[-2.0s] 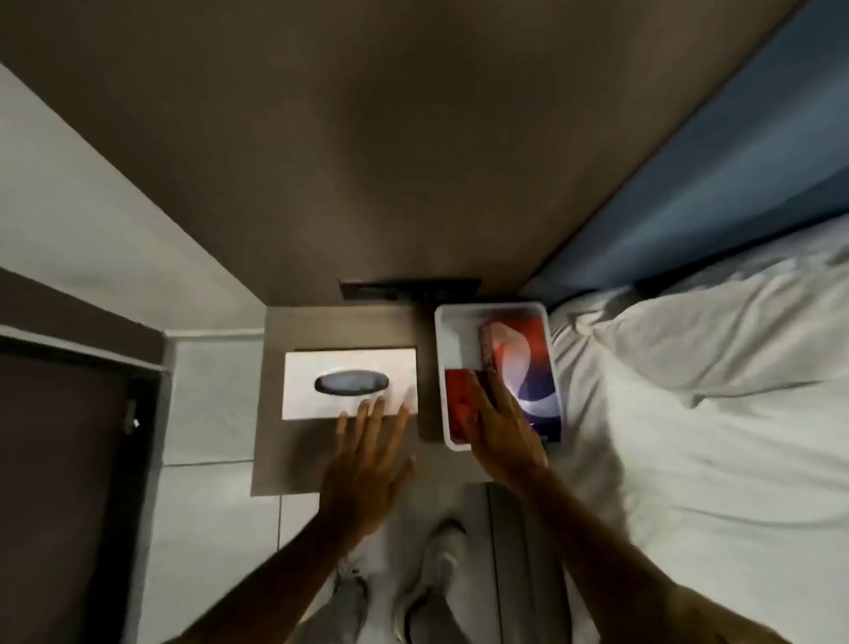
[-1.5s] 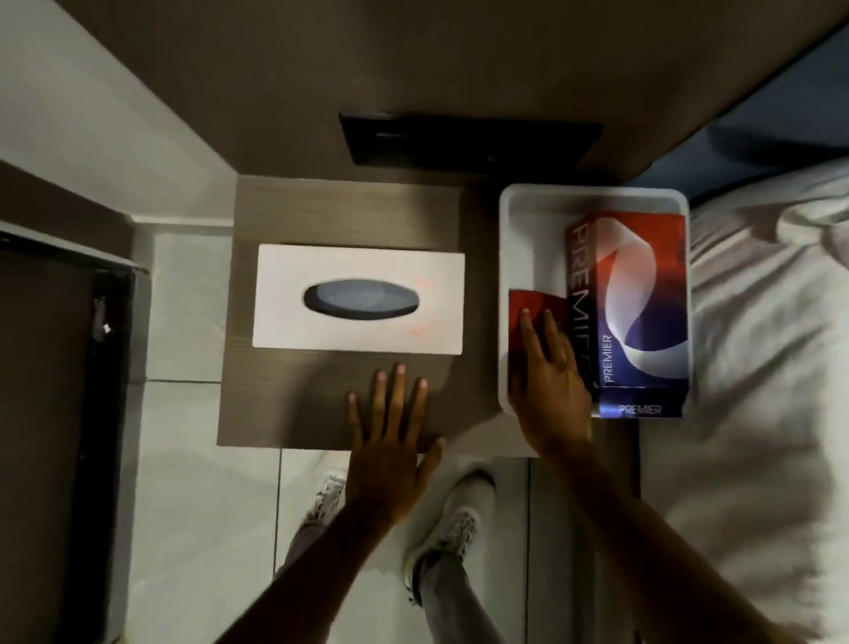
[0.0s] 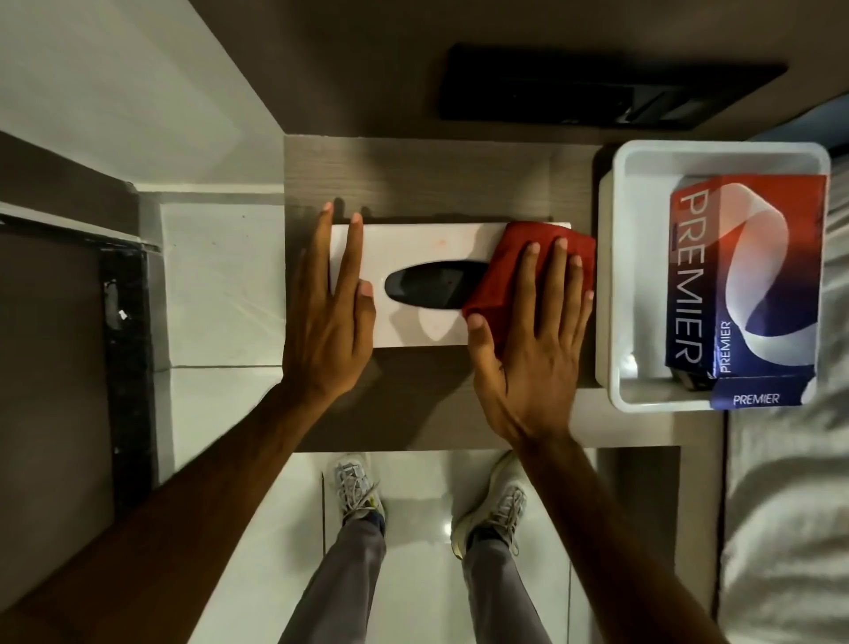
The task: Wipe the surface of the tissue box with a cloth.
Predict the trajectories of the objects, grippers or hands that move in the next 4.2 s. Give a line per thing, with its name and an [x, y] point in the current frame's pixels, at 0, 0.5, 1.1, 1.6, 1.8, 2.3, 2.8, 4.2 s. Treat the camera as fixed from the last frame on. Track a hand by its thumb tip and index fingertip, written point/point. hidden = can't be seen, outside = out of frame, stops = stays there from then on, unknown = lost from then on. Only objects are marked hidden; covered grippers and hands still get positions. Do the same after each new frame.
red cloth: [528, 281] [490, 256] [460, 250] [453, 245] [420, 246] [446, 328] [430, 336] [463, 265]
right hand: [477, 310]/[542, 252] [445, 261]/[487, 205] [436, 271]/[459, 211] [419, 258]/[445, 194] [411, 282]/[408, 203] [412, 350]/[437, 291] [419, 379]/[415, 312] [400, 249]/[441, 205]

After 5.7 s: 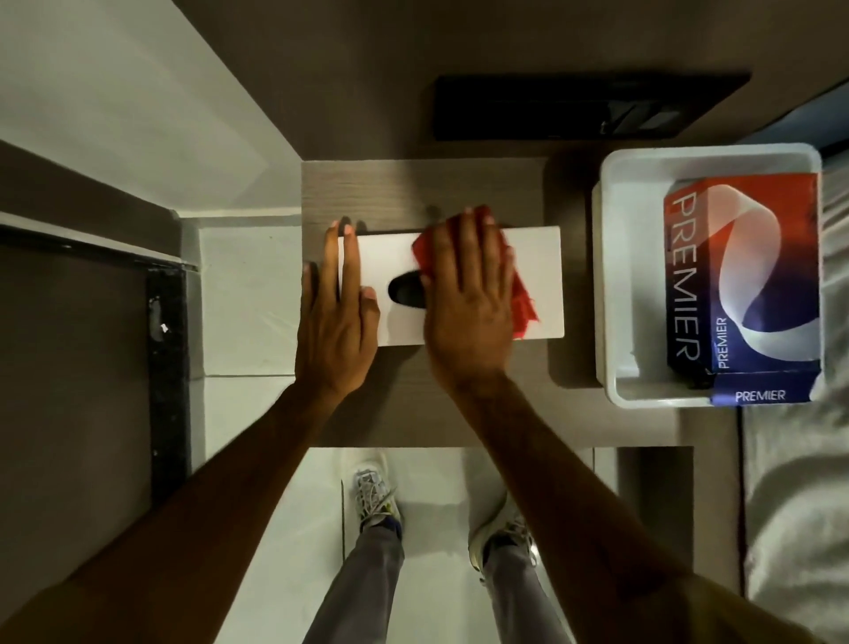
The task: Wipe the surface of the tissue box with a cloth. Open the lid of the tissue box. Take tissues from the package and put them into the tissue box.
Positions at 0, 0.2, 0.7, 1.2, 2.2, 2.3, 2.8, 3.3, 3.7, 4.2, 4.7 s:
red cloth: [475, 272] [535, 268] [512, 364] [629, 317] [638, 335] stops
white tissue box lid with oval slot: [451, 287] [451, 287] [451, 287] [451, 287] [449, 290] [450, 288] [453, 289] [459, 318] [459, 409] [439, 398] [427, 397]
left hand: [365, 287]/[346, 239] [366, 286]/[348, 238] [372, 287]/[351, 237] [368, 286]/[329, 240] [398, 279]/[338, 263] [399, 279]/[341, 262] [402, 286]/[347, 260] [398, 313]/[343, 279] [406, 402]/[352, 372] [390, 394]/[325, 355] [339, 420]/[318, 379]
right hand: [432, 285]/[451, 224] [500, 268]/[530, 213] [522, 388]/[522, 317] [623, 334]/[670, 302] [497, 284]/[553, 274] [499, 282]/[551, 276] [502, 281]/[552, 271] [546, 301]/[564, 293] [519, 411]/[558, 381] [499, 396]/[540, 369] [710, 380]/[789, 333]

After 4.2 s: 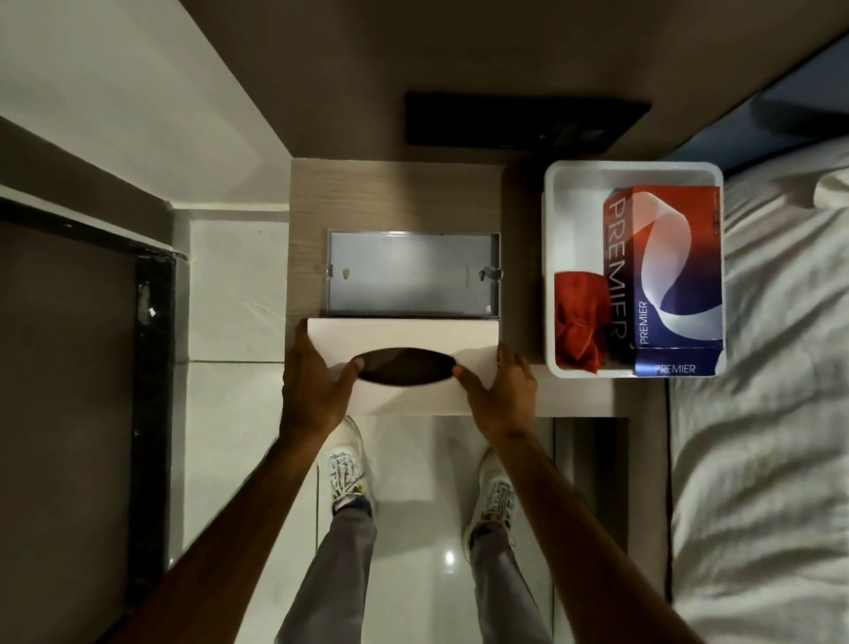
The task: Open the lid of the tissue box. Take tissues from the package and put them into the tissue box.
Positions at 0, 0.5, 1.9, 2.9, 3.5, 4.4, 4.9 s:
red and blue Premier tissue package: [665, 279] [664, 277] [735, 268] [744, 264] [732, 268] [661, 254] [661, 254]
stack of white tissues: hidden hidden [764, 304] [739, 292] [746, 318] [597, 317] [411, 272]
left hand: [361, 360]/[305, 326] [315, 379]/[298, 342] [705, 299]/[736, 239] [692, 308]/[749, 230] [713, 309]/[709, 261] [475, 287]/[533, 293] [351, 272]/[341, 253]
right hand: [456, 365]/[494, 345] [627, 349]/[689, 311] [820, 321]/outside [761, 318]/[765, 266] [792, 371]/[774, 329] [705, 318]/[677, 278] [460, 267]/[468, 251]

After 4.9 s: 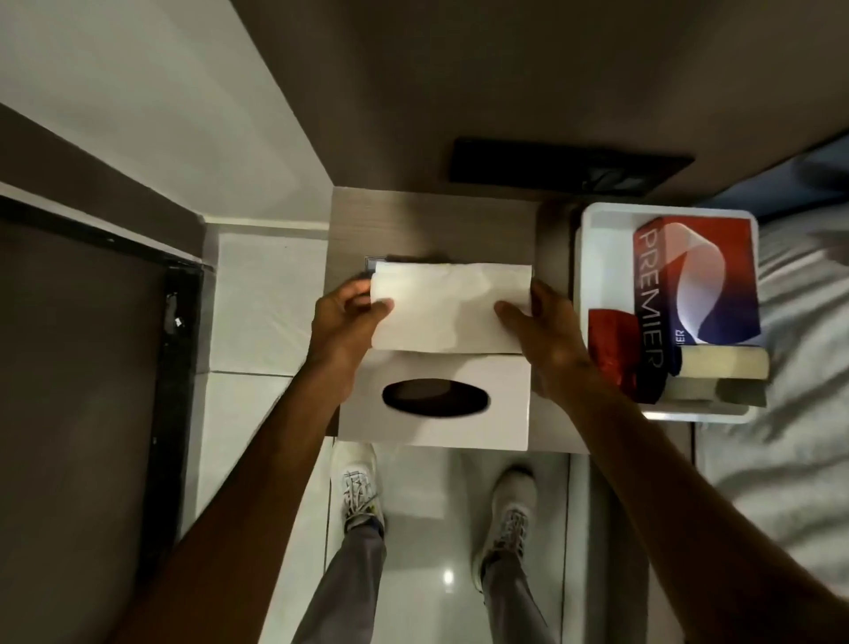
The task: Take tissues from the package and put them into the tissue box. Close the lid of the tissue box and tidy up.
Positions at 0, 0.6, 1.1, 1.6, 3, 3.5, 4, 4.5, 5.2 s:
white tissue box lid with oval slot: [435, 398] [435, 398] [432, 403] [447, 300] stops
left hand: [394, 305]/[384, 284] [393, 292]/[375, 262] [392, 391]/[348, 378] [401, 289]/[351, 270] [405, 286]/[360, 268] [405, 284]/[358, 269] [410, 285]/[364, 271] [411, 290]/[360, 267] [411, 298]/[360, 268]
right hand: [500, 304]/[507, 288] [499, 302]/[518, 283] [467, 412]/[529, 392] [494, 295]/[562, 284] [495, 292]/[565, 278] [491, 289]/[533, 296] [497, 285]/[526, 295] [497, 294]/[535, 295] [491, 298]/[537, 295]

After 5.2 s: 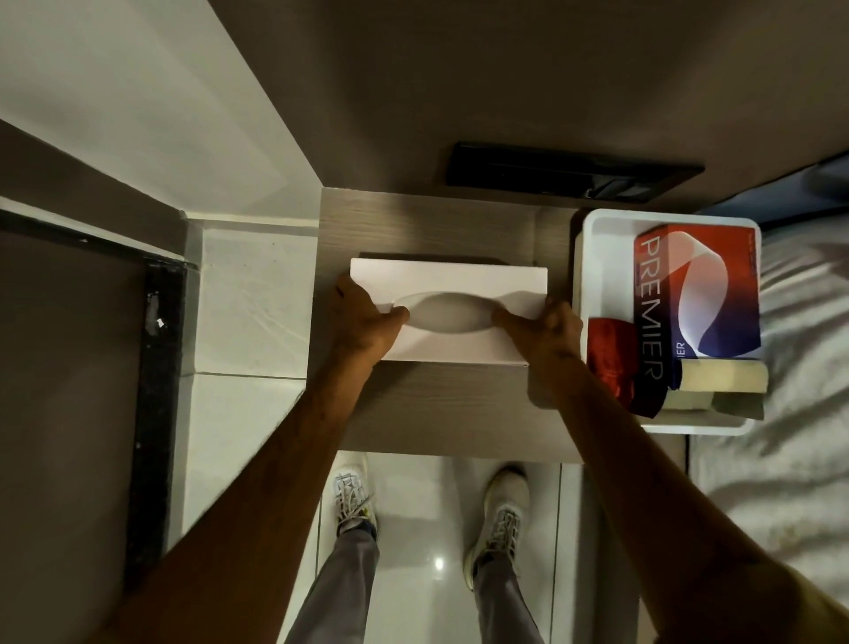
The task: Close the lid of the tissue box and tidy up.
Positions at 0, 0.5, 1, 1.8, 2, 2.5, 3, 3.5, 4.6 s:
stack of white tissues: [448, 312] [448, 312] [448, 312] [448, 312] [448, 312] [448, 312] [430, 314] [438, 314] [447, 314]
left hand: [405, 308]/[350, 275] [405, 306]/[354, 274] [410, 311]/[364, 278] [396, 315]/[353, 260] [389, 321]/[355, 265] stops
right hand: [488, 308]/[534, 304] [490, 307]/[529, 304] [496, 313]/[536, 307] [495, 305]/[532, 279] [441, 329]/[444, 307] [435, 310]/[433, 276] [440, 323]/[451, 309] [460, 304]/[469, 296] [510, 351]/[543, 308]

